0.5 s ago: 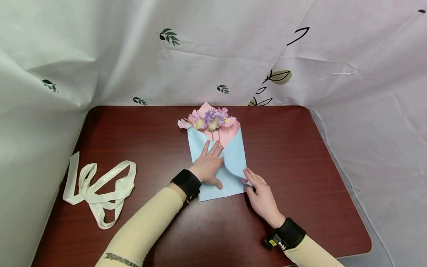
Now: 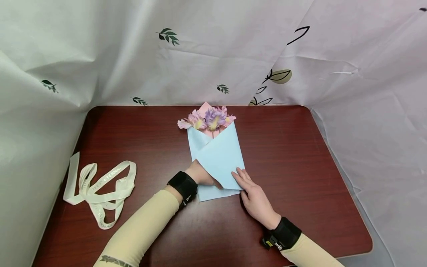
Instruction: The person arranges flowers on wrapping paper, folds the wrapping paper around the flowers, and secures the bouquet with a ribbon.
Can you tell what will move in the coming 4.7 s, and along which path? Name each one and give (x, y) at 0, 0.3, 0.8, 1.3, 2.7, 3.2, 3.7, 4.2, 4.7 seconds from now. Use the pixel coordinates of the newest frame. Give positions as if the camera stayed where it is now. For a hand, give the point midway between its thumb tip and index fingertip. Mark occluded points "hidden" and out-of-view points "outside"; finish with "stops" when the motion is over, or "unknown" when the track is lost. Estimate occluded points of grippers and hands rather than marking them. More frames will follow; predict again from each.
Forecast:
right hand: (239, 183) (232, 184) (229, 186) (235, 182) (216, 186) (217, 186) (221, 182) (218, 144) (223, 141)

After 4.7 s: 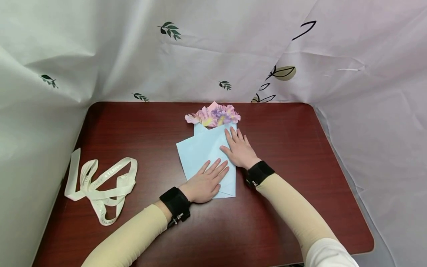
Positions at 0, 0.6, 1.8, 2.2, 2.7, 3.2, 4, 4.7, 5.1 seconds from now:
left hand: (226, 178) (226, 178) (225, 173) (227, 166) (227, 168) unknown
right hand: (225, 138) (228, 130) (227, 174) (227, 176) (227, 190) (229, 181) (233, 136) (234, 131) (233, 153)

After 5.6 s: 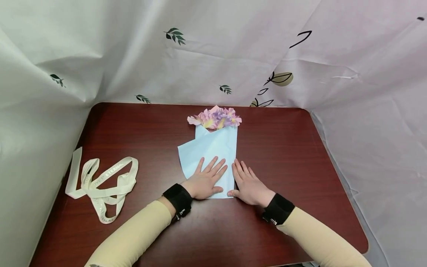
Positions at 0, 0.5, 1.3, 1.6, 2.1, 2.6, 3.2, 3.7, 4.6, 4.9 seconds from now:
left hand: (226, 179) (210, 175) (211, 175) (211, 175) (211, 175) (207, 179) (207, 181) unknown
right hand: (231, 179) (226, 179) (218, 139) (218, 140) (208, 173) unknown

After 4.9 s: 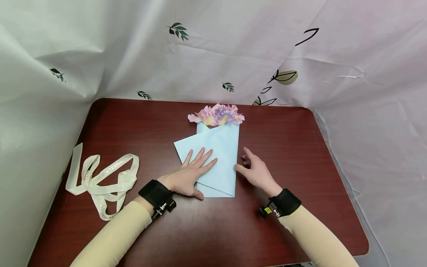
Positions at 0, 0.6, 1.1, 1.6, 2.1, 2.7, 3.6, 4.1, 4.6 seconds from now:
flower bouquet in light blue wrapping paper: (217, 151) (217, 151) (216, 152) (215, 151) (215, 151) (228, 152) (300, 147) stops
left hand: (212, 180) (223, 173) (213, 176) (212, 177) (213, 175) (212, 159) (206, 152) stops
right hand: (240, 158) (238, 157) (241, 154) (231, 156) (222, 161) (236, 162) (313, 161) (317, 165) (316, 158)

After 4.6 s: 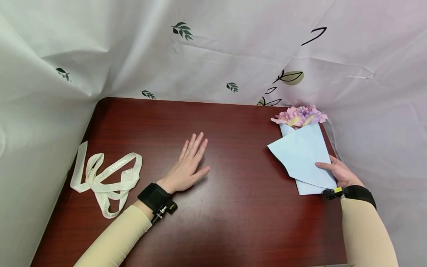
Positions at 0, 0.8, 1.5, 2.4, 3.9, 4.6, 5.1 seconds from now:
cream ribbon: (107, 185) (107, 185) (107, 185) (113, 186) (186, 169) (225, 157) (224, 161)
left hand: (209, 155) (206, 158) (140, 162) (119, 190) (203, 164) (152, 149) (113, 133)
right hand: (321, 161) (333, 154) (305, 141) (262, 148) (215, 168) (283, 170) (312, 168)

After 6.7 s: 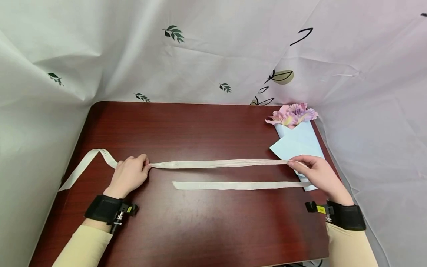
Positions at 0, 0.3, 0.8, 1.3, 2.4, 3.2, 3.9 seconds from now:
cream ribbon: (223, 163) (228, 165) (224, 161) (224, 172) (222, 176) (216, 154) (216, 160)
left hand: (147, 167) (154, 161) (160, 154) (152, 154) (168, 160) (157, 163) (154, 154)
right hand: (293, 165) (298, 164) (284, 169) (301, 176) (321, 177) (308, 180) (309, 185)

